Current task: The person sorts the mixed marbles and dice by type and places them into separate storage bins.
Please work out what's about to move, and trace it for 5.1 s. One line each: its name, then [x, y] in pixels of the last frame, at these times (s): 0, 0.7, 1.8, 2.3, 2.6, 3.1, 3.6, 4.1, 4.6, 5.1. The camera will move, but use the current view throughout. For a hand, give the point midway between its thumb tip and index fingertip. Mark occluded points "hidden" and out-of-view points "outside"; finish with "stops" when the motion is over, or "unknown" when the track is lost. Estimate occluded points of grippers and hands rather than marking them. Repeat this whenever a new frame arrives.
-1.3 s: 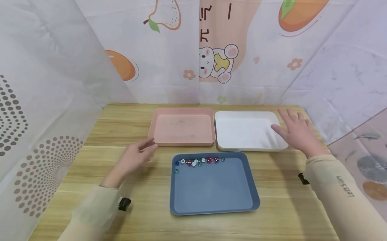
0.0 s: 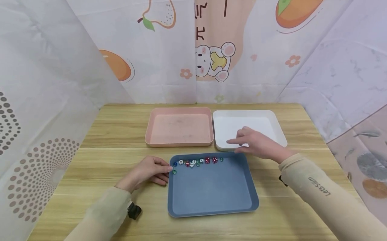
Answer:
green glass marble: [221, 159] [221, 159] [221, 160] [222, 159] [222, 153] [228, 143] [234, 135] [237, 131] [238, 126] [241, 124]
right hand: [231, 149] [224, 161] [222, 162] [223, 162] [224, 157] [229, 145] [235, 137] [237, 132] [238, 127] [241, 124]

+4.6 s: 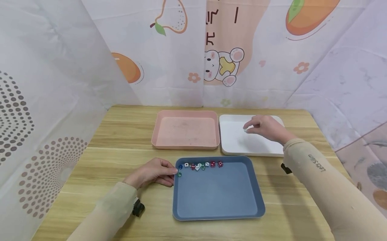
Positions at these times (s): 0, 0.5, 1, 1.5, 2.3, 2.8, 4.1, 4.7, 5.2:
green glass marble: [245, 131] [248, 128] [251, 127] [253, 126] [255, 128] [254, 130] [253, 131] [248, 130] [248, 130]
right hand: [245, 131] [248, 129] [251, 128] [254, 127] [255, 129] [254, 130] [254, 133] [255, 128] [251, 126]

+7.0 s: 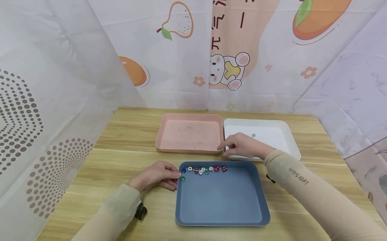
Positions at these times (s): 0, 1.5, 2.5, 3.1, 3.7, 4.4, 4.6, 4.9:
green glass marble: [207, 173] [207, 173] [207, 173] [207, 173] [207, 172] [209, 170] [213, 164] [219, 156]
right hand: [220, 155] [207, 171] [205, 175] [206, 176] [206, 177] [208, 172] [212, 167] [218, 157]

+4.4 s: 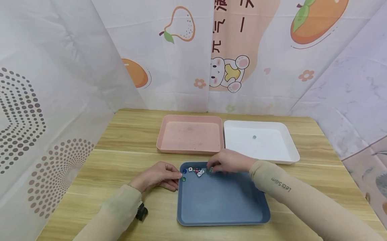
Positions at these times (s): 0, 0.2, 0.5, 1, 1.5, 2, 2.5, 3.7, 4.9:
green glass marble: [210, 170] [213, 164] [220, 156] [232, 143] [245, 136] [254, 134] [258, 134] [260, 136] [259, 137]
right hand: [209, 173] [212, 167] [219, 158] [232, 145] [245, 138] [255, 136] [259, 135] [260, 137] [260, 139]

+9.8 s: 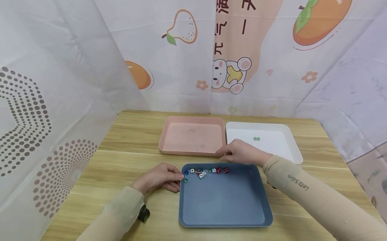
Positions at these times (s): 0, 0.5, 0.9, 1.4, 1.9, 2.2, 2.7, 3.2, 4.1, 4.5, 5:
white die: [214, 170] [214, 170] [214, 170] [214, 170] [215, 170] [216, 170] [216, 172] [217, 172] [217, 167] [218, 159] [223, 145]
right hand: [217, 160] [213, 167] [213, 172] [214, 174] [216, 174] [216, 175] [217, 175] [216, 176] [217, 171] [218, 162] [222, 147]

